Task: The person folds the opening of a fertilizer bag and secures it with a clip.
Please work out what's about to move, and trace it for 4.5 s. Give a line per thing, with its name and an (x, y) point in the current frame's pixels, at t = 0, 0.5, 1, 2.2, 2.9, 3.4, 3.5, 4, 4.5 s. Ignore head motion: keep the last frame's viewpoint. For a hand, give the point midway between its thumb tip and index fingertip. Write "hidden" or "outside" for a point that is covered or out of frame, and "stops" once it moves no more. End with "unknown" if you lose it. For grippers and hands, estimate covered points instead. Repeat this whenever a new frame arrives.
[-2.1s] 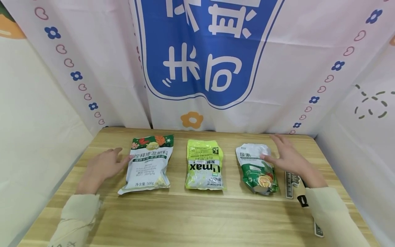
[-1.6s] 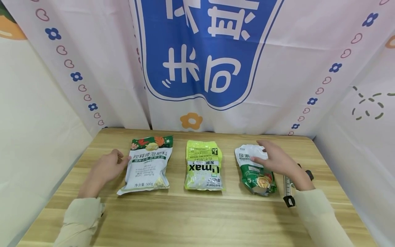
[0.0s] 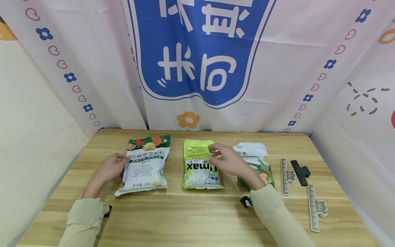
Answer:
left hand: (124, 158) (127, 160) (128, 163) (131, 166) (132, 167) (133, 164) (133, 163) (134, 160) (134, 160)
right hand: (201, 153) (188, 154) (177, 154) (155, 167) (151, 169) stops

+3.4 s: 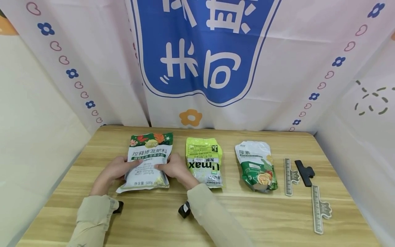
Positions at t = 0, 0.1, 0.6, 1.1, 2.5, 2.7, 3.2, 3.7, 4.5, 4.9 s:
white fertilizer bag with green floral top: (148, 162) (148, 162) (148, 162) (150, 162) (161, 163) (165, 164) (178, 167) (188, 170) (201, 174) (202, 176)
left hand: (135, 162) (135, 161) (136, 157) (136, 158) (147, 158) (151, 160) (161, 162) (170, 164) (184, 168) (185, 172)
right hand: (155, 167) (154, 166) (153, 165) (155, 168) (169, 171) (172, 172) (184, 175) (196, 172) (209, 179) (211, 182)

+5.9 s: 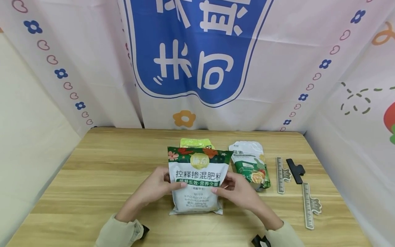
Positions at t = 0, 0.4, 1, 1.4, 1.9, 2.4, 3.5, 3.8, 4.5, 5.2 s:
white fertilizer bag with green floral top: (197, 182) (198, 186) (197, 197) stops
left hand: (181, 182) (181, 189) (180, 197) (179, 192) (180, 186) (182, 182) (181, 185) stops
right hand: (208, 185) (203, 186) (202, 196) (202, 192) (205, 186) (208, 185) (210, 179) (212, 180) (206, 176) (201, 182)

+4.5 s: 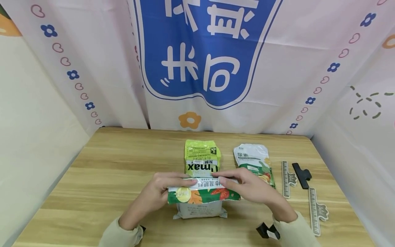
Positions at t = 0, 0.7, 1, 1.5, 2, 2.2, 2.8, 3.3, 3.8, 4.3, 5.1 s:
left hand: (185, 185) (182, 184) (175, 168) (189, 180) (189, 185) stops
right hand: (210, 177) (205, 183) (206, 182) (205, 182) (206, 183) (206, 183) (207, 183) (209, 179) (215, 173) (233, 166) (266, 153)

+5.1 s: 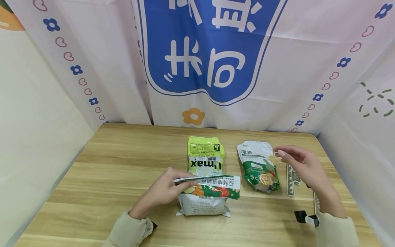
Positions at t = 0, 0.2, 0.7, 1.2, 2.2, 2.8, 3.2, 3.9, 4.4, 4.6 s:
right hand: (271, 151) (277, 151) (286, 160) (290, 168) (288, 179) (287, 178) (286, 177) (282, 175) (284, 173) (287, 165)

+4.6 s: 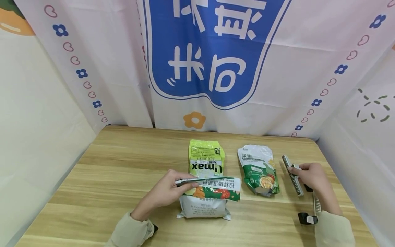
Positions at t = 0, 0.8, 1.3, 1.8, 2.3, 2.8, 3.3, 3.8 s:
clear toothed bag clip: (293, 175) (288, 167) (280, 167) (272, 166) (265, 165) (259, 166) (254, 164) (246, 162)
right hand: (287, 168) (280, 161) (272, 160) (265, 160) (259, 161) (253, 162) (246, 161) (241, 160)

